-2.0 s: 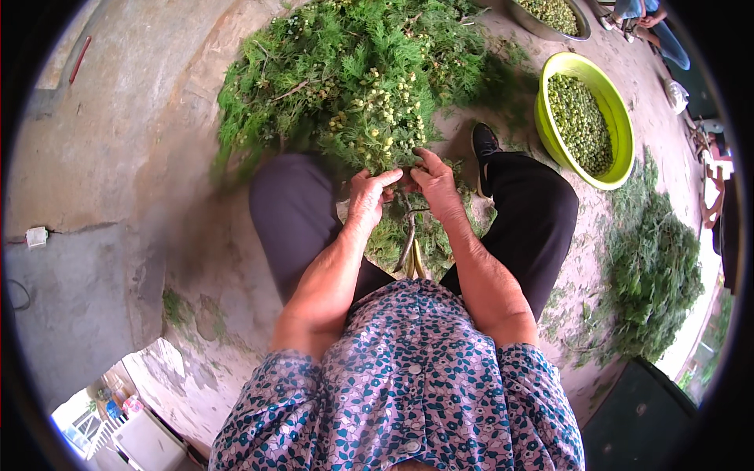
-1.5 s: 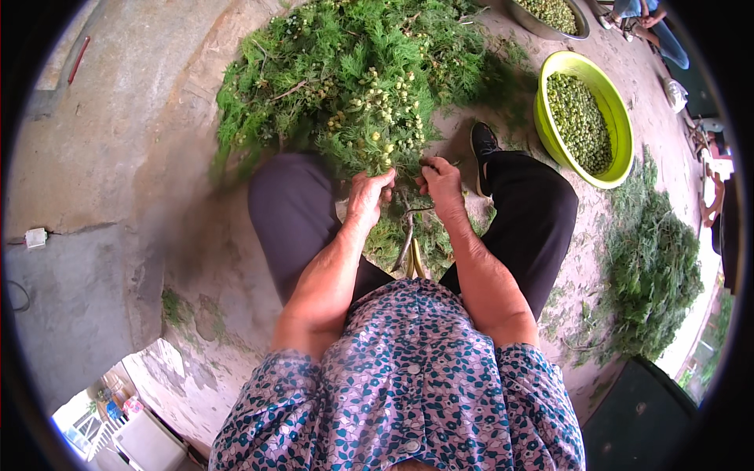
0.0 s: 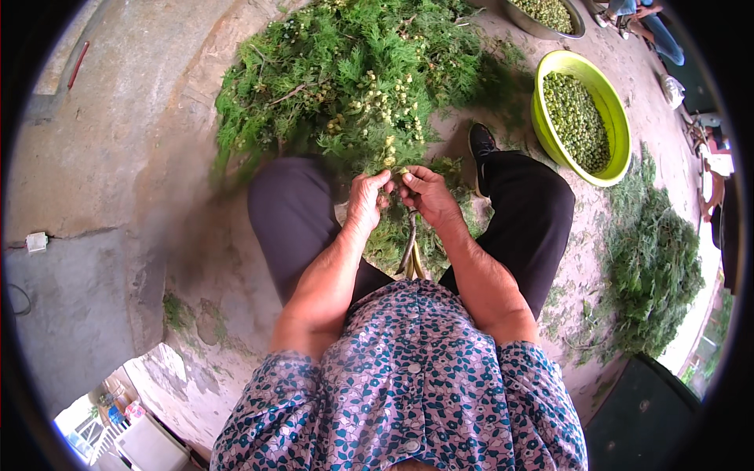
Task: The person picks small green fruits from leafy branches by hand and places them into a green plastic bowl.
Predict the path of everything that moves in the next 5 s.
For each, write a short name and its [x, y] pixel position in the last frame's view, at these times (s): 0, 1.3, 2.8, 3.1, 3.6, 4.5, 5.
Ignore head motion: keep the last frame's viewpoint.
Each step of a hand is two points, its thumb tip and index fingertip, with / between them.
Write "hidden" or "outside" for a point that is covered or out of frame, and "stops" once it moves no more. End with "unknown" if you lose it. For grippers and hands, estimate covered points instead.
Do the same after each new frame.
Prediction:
left hand: [387, 170]/[389, 173] [390, 177]/[388, 181] [385, 164]/[384, 167] [382, 167]/[381, 166] [398, 178]/[394, 176] [394, 167]/[394, 164] [406, 173]/[406, 170]
right hand: [406, 174]/[404, 171] [402, 172]/[399, 177] [404, 172]/[406, 170] [410, 172]/[410, 169] [407, 173]/[409, 172] [591, 129]/[583, 124] [422, 155]/[420, 160]

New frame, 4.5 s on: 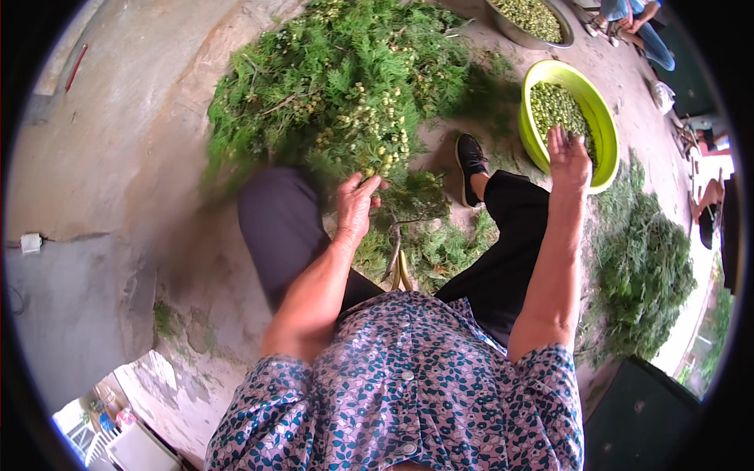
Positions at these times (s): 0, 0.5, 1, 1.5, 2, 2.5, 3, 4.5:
handful of small green fruits: hidden hidden hidden [412, 192] [423, 184] [436, 176] hidden hidden
left hand: [376, 180]/[376, 176] [388, 185]/[388, 182] [392, 189]/[391, 187] [387, 193]/[387, 190] [395, 195]/[395, 195] [394, 198]/[391, 200] [392, 201]/[391, 204] [396, 208]/[388, 212]
right hand: [573, 134]/[564, 129] [404, 167]/[402, 172] [423, 164]/[426, 163] [407, 166]/[404, 176] [410, 172]/[414, 172] [430, 154]/[428, 154] [398, 178]/[404, 180] [397, 185]/[400, 184]

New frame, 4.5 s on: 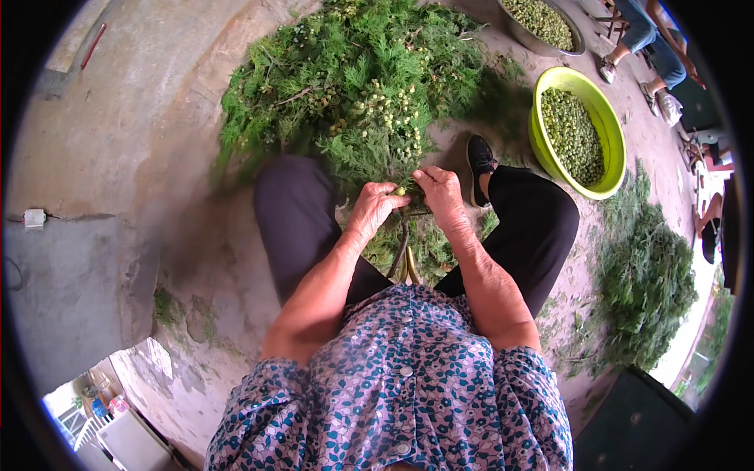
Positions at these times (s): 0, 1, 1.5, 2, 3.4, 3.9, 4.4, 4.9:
left hand: [409, 199]/[401, 203] [398, 192]/[397, 192] [403, 183]/[404, 181] [403, 186]/[403, 185] [413, 193]/[411, 192] [403, 185]/[402, 186] [402, 184]/[402, 182] [409, 191]/[412, 186]
right hand: [411, 177]/[414, 177] [550, 164]/[539, 159] [447, 183]/[443, 180] [415, 186]/[411, 186] [429, 182]/[426, 189] [452, 171]/[445, 171] [431, 181]/[426, 170] [417, 190]/[415, 187]

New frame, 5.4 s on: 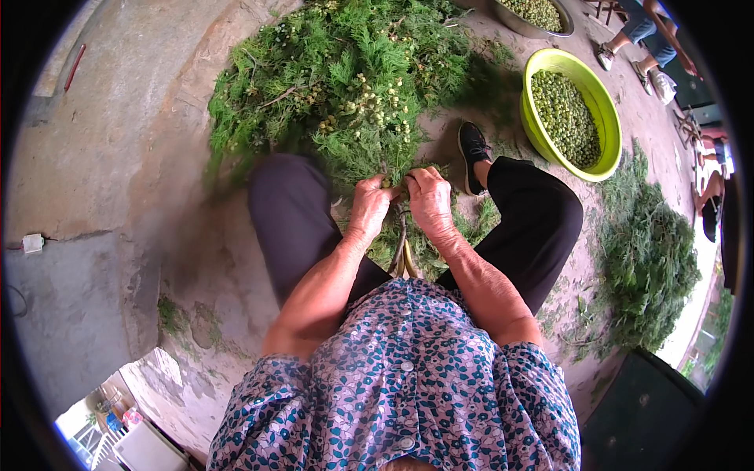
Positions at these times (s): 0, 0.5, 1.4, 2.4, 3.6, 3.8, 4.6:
handful of small green fruits: hidden [425, 178] hidden [423, 196] hidden hidden hidden
left hand: [401, 189]/[403, 181] [386, 173]/[386, 176] [386, 172]/[383, 177] [392, 179]/[389, 182] [397, 183]/[399, 186] [398, 189]/[401, 193] [381, 182]/[379, 188]
right hand: [411, 180]/[411, 176] [434, 162]/[433, 160] [399, 188]/[398, 189] [421, 176]/[417, 175] [405, 185]/[404, 175] [399, 188]/[408, 172] [491, 160]/[490, 163]

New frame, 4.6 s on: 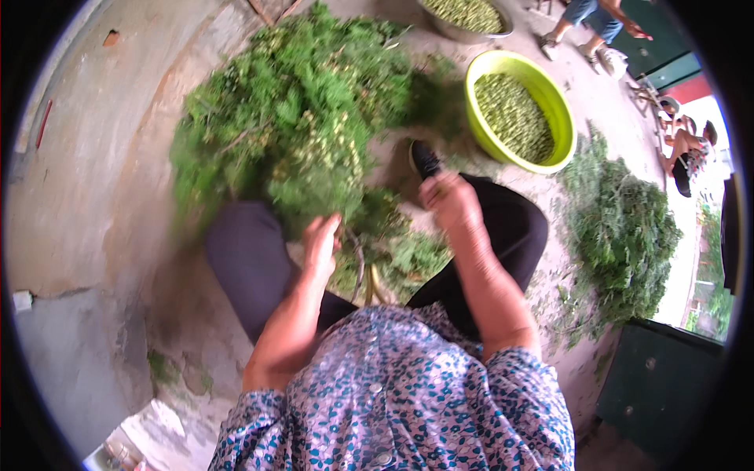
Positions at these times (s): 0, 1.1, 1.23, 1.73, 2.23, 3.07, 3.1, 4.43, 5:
left hand: [338, 214]/[336, 220] [327, 216]/[330, 220] [324, 214]/[322, 212] [362, 211]/[357, 208] [346, 203]/[348, 204] [361, 209]/[360, 212] [361, 209]/[360, 213] [353, 212]/[357, 207] [353, 206]/[359, 206]
right hand: [441, 175]/[440, 179] [396, 203]/[391, 211] [390, 204]/[385, 211] [363, 227]/[365, 218] [377, 223]/[373, 221] [375, 213]/[375, 201] [374, 211]/[375, 200] [363, 215]/[366, 206] [379, 205]/[379, 203]

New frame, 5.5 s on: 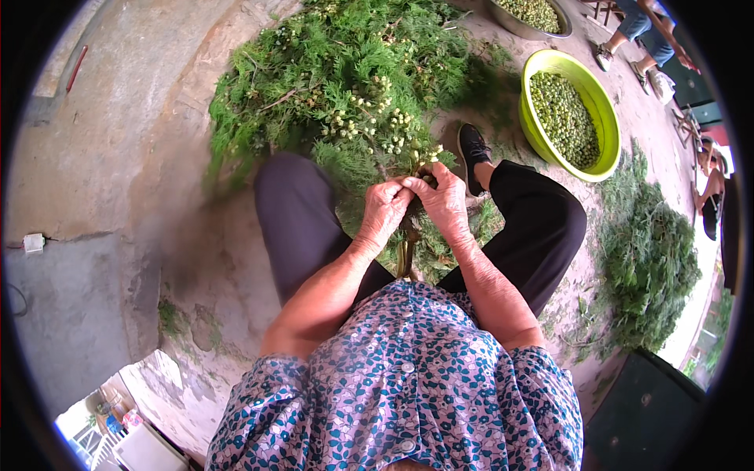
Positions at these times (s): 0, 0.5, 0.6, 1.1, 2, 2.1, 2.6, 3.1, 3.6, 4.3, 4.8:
handful of small green fruits: hidden hidden hidden [444, 181] hidden hidden hidden hidden hidden [422, 199] [441, 190]
left hand: [411, 185]/[413, 183] [414, 190]/[414, 195] [411, 187]/[410, 193] [404, 183]/[404, 182] [406, 185]/[407, 171] [405, 185]/[406, 170] [413, 184]/[407, 169] [403, 187]/[401, 169] [406, 184]/[406, 176] stops
right hand: [410, 178]/[422, 173] [427, 172]/[423, 184] [434, 168]/[429, 181] [452, 167]/[446, 164] [425, 175]/[425, 169] [436, 171]/[435, 165] [422, 178]/[424, 170] [429, 178]/[429, 170] [429, 167]/[427, 172] [419, 181]/[416, 180] [439, 168]/[435, 166]

